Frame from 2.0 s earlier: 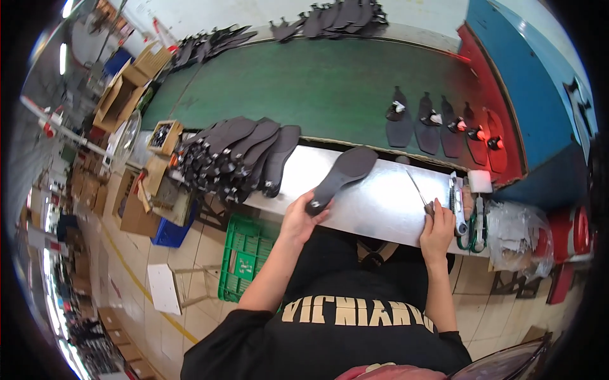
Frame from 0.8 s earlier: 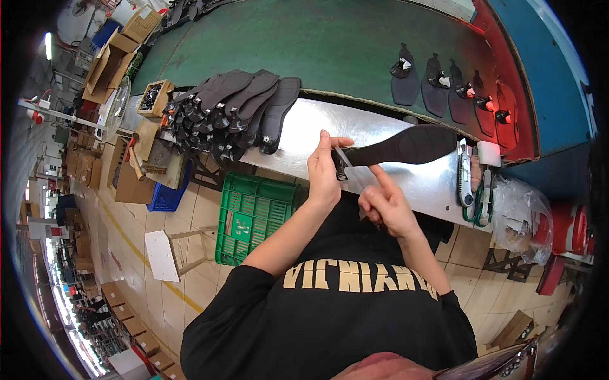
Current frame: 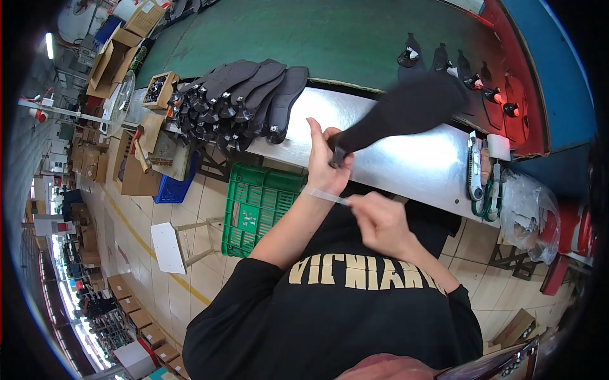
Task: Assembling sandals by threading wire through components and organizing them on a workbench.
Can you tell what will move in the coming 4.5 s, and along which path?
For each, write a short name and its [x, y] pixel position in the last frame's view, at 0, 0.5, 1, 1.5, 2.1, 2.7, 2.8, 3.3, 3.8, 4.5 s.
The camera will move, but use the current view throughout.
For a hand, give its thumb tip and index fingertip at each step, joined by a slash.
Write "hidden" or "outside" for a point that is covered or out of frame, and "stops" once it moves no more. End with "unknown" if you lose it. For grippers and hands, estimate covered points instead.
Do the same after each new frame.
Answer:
black sandal sole with attached heel: [395, 116] [331, 101] [329, 67] [202, 76] [209, 79] hidden hidden hidden hidden hidden
wooden-handled awl: [346, 202] [365, 179] [398, 176] [417, 161] [395, 132] [395, 139] [398, 139] [440, 147] [452, 151] [457, 159]
pile of black heeled soles: [240, 103] [240, 103] [240, 103] [240, 103] [228, 102] [196, 107] [195, 103] [203, 102] stops
flat black sandal sole: [411, 65] [411, 65] [411, 65] [411, 65] [411, 65] [411, 65] [411, 65] [411, 65] [410, 63] [424, 168]
glossy black heel: [408, 57] [408, 57] [408, 57] [408, 57] [408, 57] [408, 57] [408, 57] [408, 57] [411, 65] [382, 160]
left hand: [305, 121]/[339, 136] [331, 133]/[350, 151] [294, 96]/[316, 103] [182, 86]/[185, 88] [322, 98]/[308, 72] [255, 92]/[244, 72] [253, 89]/[242, 70] [364, 59]/[350, 39] [410, 71]/[405, 62] [367, 161]/[375, 144]
right hand: [368, 202]/[361, 195] [371, 186]/[372, 184] [399, 184]/[396, 186] [422, 169]/[419, 170] [400, 140]/[401, 138] [402, 145]/[403, 142] [405, 145]/[405, 142] [442, 160]/[442, 147] [446, 168]/[451, 150] [407, 193]/[426, 182]

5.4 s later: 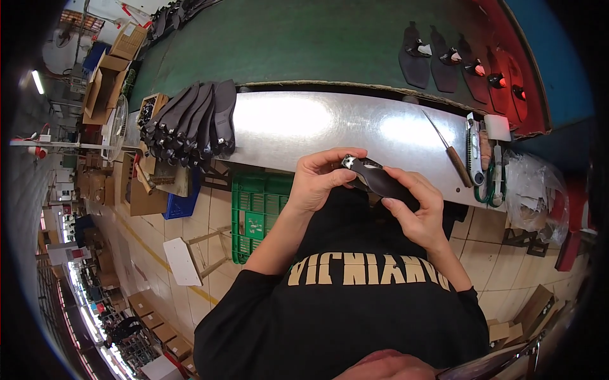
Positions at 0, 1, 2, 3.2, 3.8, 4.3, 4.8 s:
wooden-handled awl: [449, 149] [449, 149] [449, 149] [447, 142] [366, 189] [378, 170] [374, 184]
flat black sandal sole: [388, 185] [392, 187] [403, 191] [386, 168] [368, 122] [383, 132] [387, 140]
glossy black heel: [358, 171] [368, 176] [360, 180] [329, 171] [337, 172] [343, 181] [333, 176]
left hand: [352, 175]/[358, 152] [355, 178]/[369, 157] [352, 171]/[363, 151] [333, 158]/[338, 158] [335, 146]/[346, 152] [339, 149]/[350, 158] [299, 149]/[343, 160]
right hand: [389, 200]/[390, 170] [386, 193]/[385, 173] [381, 202]/[382, 192] [420, 155]/[425, 142] [375, 193]/[369, 159] [379, 180]/[369, 164] [375, 189]/[365, 180]

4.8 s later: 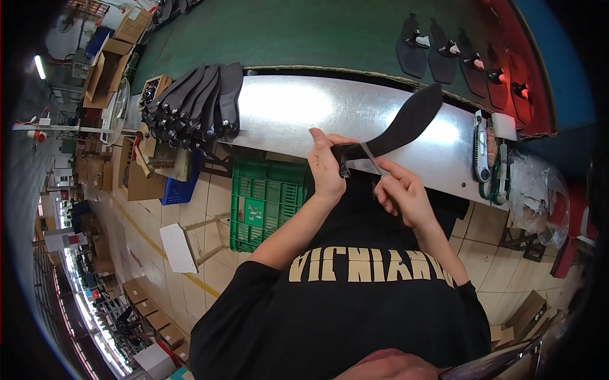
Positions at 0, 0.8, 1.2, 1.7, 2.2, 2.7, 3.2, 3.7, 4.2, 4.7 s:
wooden-handled awl: [381, 174] [360, 172] [378, 160] [440, 141] [449, 147] [457, 152] stops
flat black sandal sole: [398, 129] [342, 87] [273, 81] [265, 99] stops
glossy black heel: [342, 161] [340, 157] [259, 130] [243, 135] stops
flat black sandal sole: [412, 51] [412, 51] [412, 51] [412, 51] [409, 44] [462, 163] [390, 172] [387, 177] [389, 179] [393, 183]
glossy black heel: [418, 41] [418, 41] [418, 41] [418, 41] [408, 49] [434, 157] [358, 165] [358, 165] [359, 167] [366, 173]
left hand: [309, 132]/[353, 146] [326, 124]/[340, 130] [233, 124]/[252, 117] [354, 72]/[346, 57] [403, 53]/[395, 43] [411, 151]/[419, 136] [347, 164]/[351, 142] [350, 169]/[354, 148] [353, 173]/[357, 150] [351, 180]/[360, 161]
right hand: [384, 177]/[373, 168] [363, 182]/[366, 184] [379, 169]/[377, 174] [452, 153]/[456, 135] [451, 157]/[460, 136] [464, 164]/[457, 143] [392, 192]/[394, 165] [393, 195]/[394, 166] [394, 195]/[393, 167] [393, 194]/[390, 165]

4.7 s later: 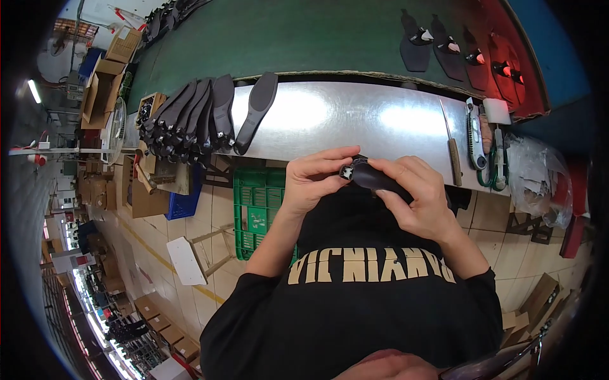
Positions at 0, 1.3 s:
left hand: [343, 180]/[350, 161] [349, 173]/[357, 151]
right hand: [385, 190]/[378, 161] [371, 194]/[375, 181]

